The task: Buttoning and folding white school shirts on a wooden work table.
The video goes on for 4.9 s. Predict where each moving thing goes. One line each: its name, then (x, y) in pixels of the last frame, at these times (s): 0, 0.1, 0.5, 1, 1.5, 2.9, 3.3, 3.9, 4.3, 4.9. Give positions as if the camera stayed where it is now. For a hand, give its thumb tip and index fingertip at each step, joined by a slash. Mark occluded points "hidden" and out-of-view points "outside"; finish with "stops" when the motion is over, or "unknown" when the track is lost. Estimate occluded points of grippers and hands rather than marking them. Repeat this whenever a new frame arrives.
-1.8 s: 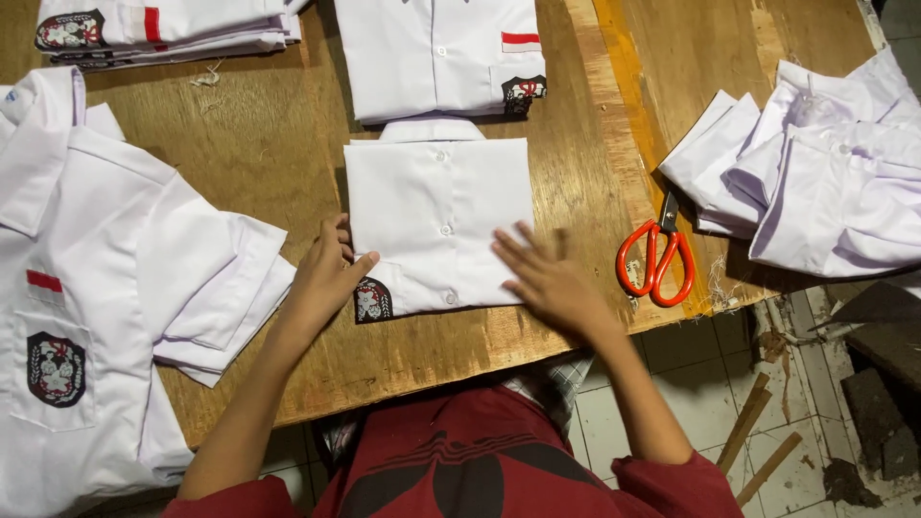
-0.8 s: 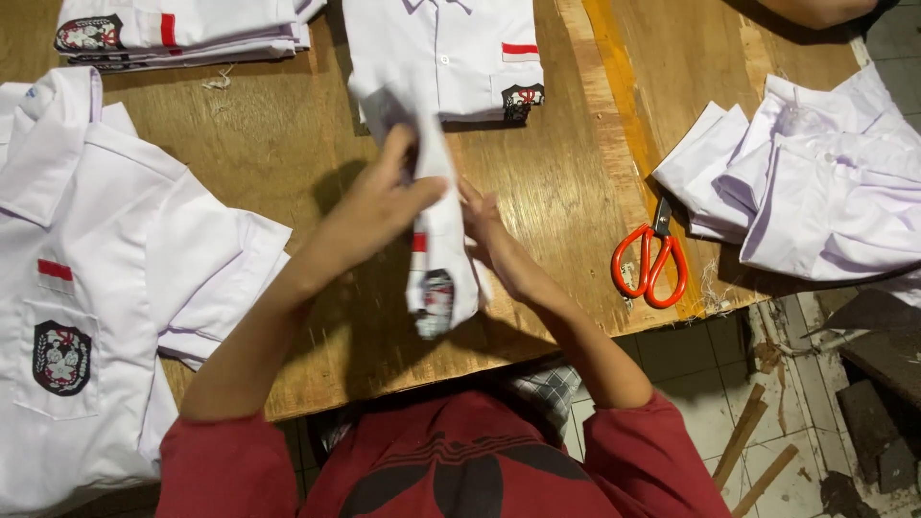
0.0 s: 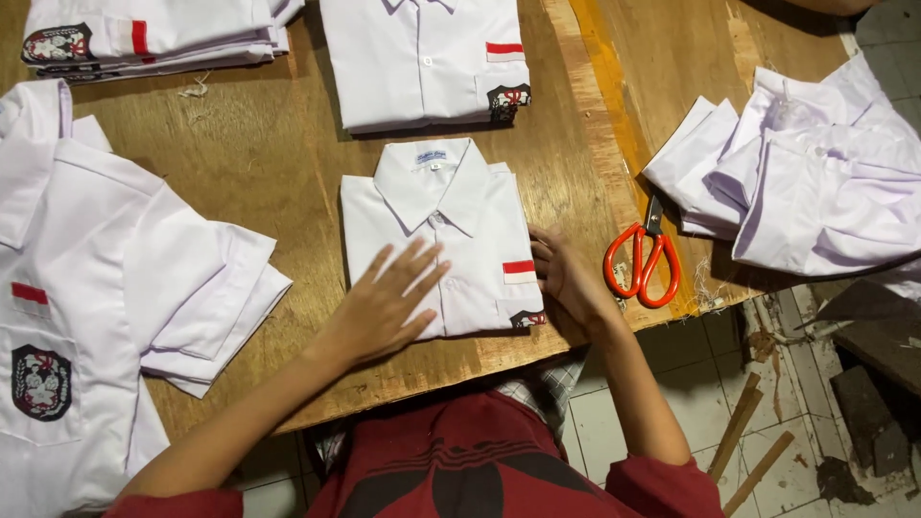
left hand: (436, 310)/(449, 262) (430, 311)/(442, 263) (349, 200)/(344, 177) (352, 170)/(355, 168) (356, 171)/(353, 159) (360, 184)/(341, 163) (417, 202)/(405, 182) (464, 227)/(486, 189) (449, 298)/(453, 249) (368, 261)/(340, 215)
right hand: (554, 224)/(516, 224) (508, 271)/(525, 224) (517, 191)/(523, 173) (506, 159)/(509, 158) (506, 159)/(506, 168) (510, 188)/(520, 162) (504, 206)/(512, 174) (482, 280)/(488, 236) (481, 299)/(477, 257) (537, 251)/(546, 219)

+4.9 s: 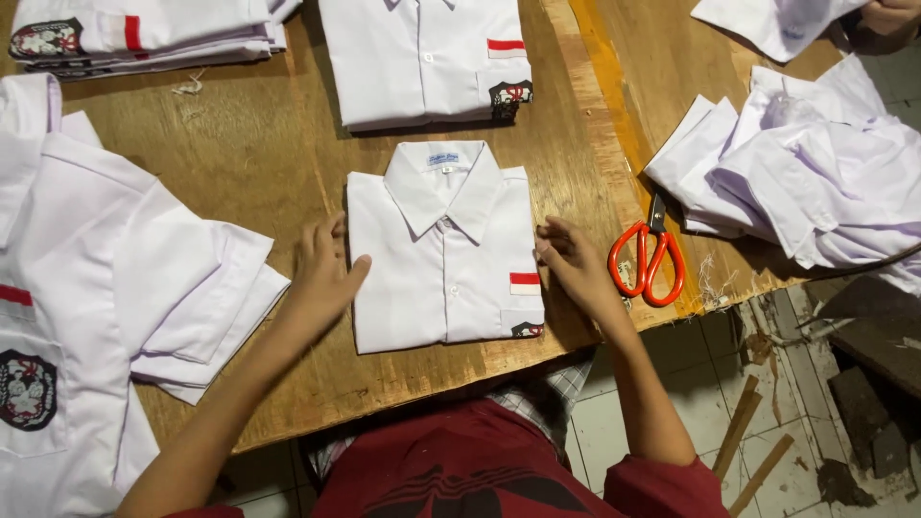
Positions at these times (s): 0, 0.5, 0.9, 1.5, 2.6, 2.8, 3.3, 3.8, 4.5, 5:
folded white school shirt: (443, 250) (443, 253) (449, 251) (441, 132) (421, 8) (420, 19) stops
unbuttoned white school shirt: (60, 302) (60, 302) (60, 302) (60, 302) (60, 302) (60, 302) (60, 302) (60, 302) (68, 336) (96, 347)
left hand: (368, 261)/(338, 214) (357, 256)/(344, 249) (373, 248)/(360, 234) (340, 127)/(337, 117) outside (415, 13)/outside (419, 52)/(401, 5) (418, 276)/(425, 236) (59, 399)/(46, 374) (87, 415)/(75, 419)
right hand: (540, 249)/(548, 217) (510, 250)/(518, 248) (520, 232)/(518, 234) (537, 126)/(532, 115) outside (434, 5)/outside (459, 21)/outside (454, 250)/(451, 211) (246, 271)/(191, 234) (166, 194)/(179, 186)

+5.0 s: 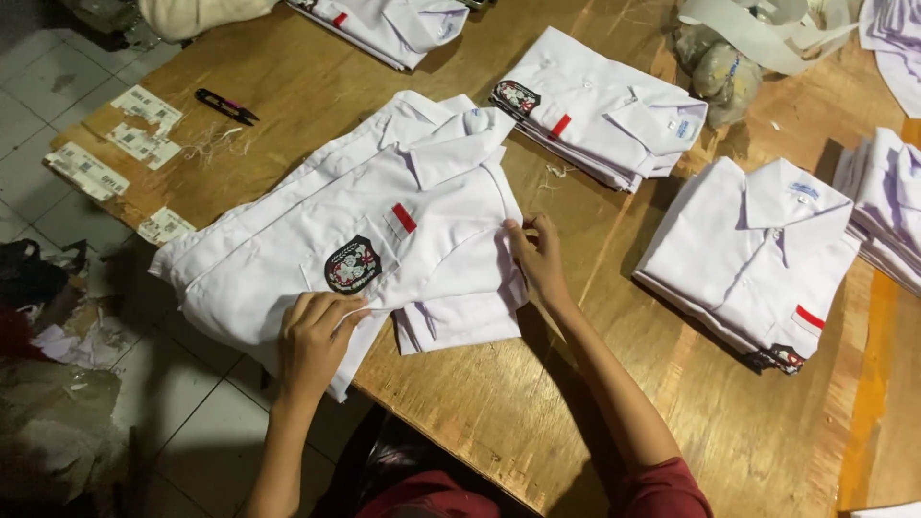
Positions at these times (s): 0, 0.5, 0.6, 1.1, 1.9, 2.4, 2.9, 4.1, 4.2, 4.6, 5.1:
unbuttoned white school shirt: (343, 245) (438, 302) (500, 327) (632, 404) (611, 418) (631, 438) (630, 437) (626, 424) (624, 427) (620, 422) (631, 427)
left hand: (372, 311)/(364, 307) (475, 376)/(472, 377) (533, 405)/(532, 405) (705, 509)/(729, 508) (661, 270)/(659, 252) (723, 341)/(735, 301) (699, 319)/(713, 335) (675, 302)/(693, 304) (683, 308)/(689, 313) (657, 306)/(651, 306) (678, 316)/(675, 304)
right hand: (506, 223)/(511, 221) (569, 232)/(585, 227) (607, 252)/(626, 250) (785, 353)/(794, 337) (700, 333)/(716, 301) (726, 356)/(739, 313) (762, 349)/(746, 330) (794, 404)/(783, 380) (789, 397)/(781, 378) (793, 397)/(783, 387) (802, 418)/(814, 441)

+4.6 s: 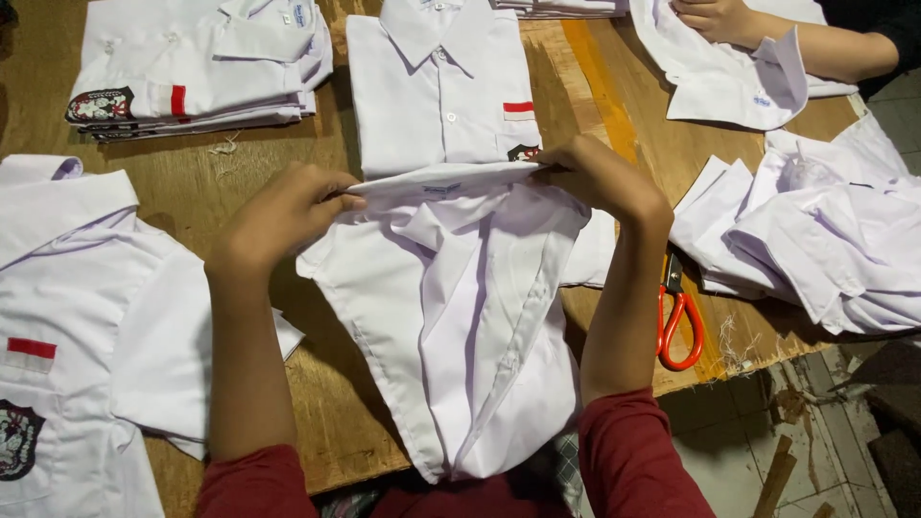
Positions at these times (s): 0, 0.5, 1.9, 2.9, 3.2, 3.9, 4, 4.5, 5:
unbuttoned white school shirt: (460, 314) (455, 315) (438, 301) (443, 323) (436, 326) (466, 338) (465, 335) (468, 305) (471, 295)
left hand: (357, 209)/(359, 213) (365, 208)/(369, 195) (368, 164)/(375, 156) (331, 184)/(344, 173) (288, 200)/(348, 166) (272, 273)/(276, 256) (277, 275)/(283, 247) (271, 195)/(249, 172) (243, 201)/(234, 174)
right hand: (533, 186)/(525, 183) (527, 205)/(547, 216) (528, 213)/(504, 148) (520, 399)/(578, 351) (561, 395)/(568, 390) (612, 181)/(597, 161) (591, 211)/(586, 203) outside/(388, 471) (556, 427)/(565, 394)

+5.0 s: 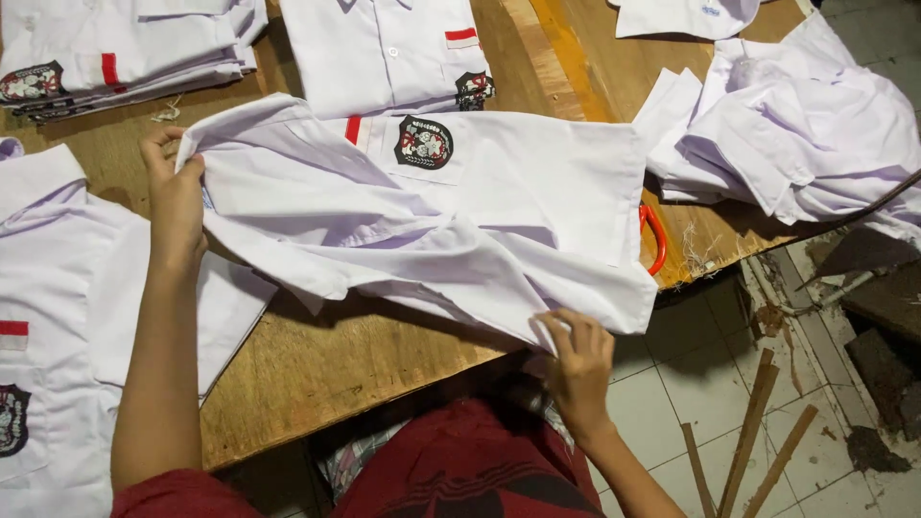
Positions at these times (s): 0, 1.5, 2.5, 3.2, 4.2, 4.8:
unbuttoned white school shirt: (439, 230) (425, 271) (436, 271) (443, 257) (423, 265) (420, 248)
left hand: (196, 162)/(181, 134) (203, 271)/(200, 291) (282, 121)/(317, 177) (312, 158)/(304, 144) (262, 135)/(262, 125) (201, 24)/(156, 18)
right hand: (537, 348)/(541, 312) (680, 252)/(683, 243) (620, 134)/(636, 115) (658, 66)/(663, 71) (599, 85)/(599, 87) (594, 89)/(600, 85)

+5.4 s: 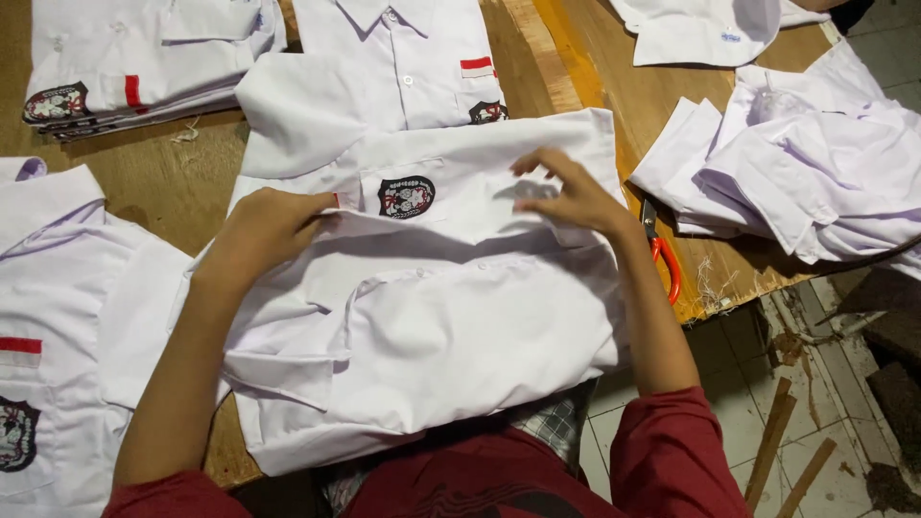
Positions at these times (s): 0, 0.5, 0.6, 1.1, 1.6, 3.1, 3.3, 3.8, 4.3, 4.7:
unbuttoned white school shirt: (432, 288) (432, 291) (430, 289) (435, 263) (432, 258) (429, 274) (429, 279) (416, 273) (412, 283) (404, 274)
left hand: (321, 220)/(337, 205) (280, 169)/(279, 189) (285, 135)/(276, 156) (272, 82)/(268, 92) (278, 95)/(263, 81) (307, 112)/(318, 117) (324, 126)/(319, 144) (326, 115)/(321, 128) (332, 137)/(326, 151) (258, 84)/(266, 101)
right hand: (514, 212)/(515, 172) (613, 184)/(599, 174) (639, 141)/(625, 131) (577, 21)/(582, 16) (517, 66)/(531, 57) (609, 78)/(605, 92) (586, 102)/(586, 125) (693, 177)/(705, 167) (350, 194)/(349, 179) (454, 190)/(474, 100)

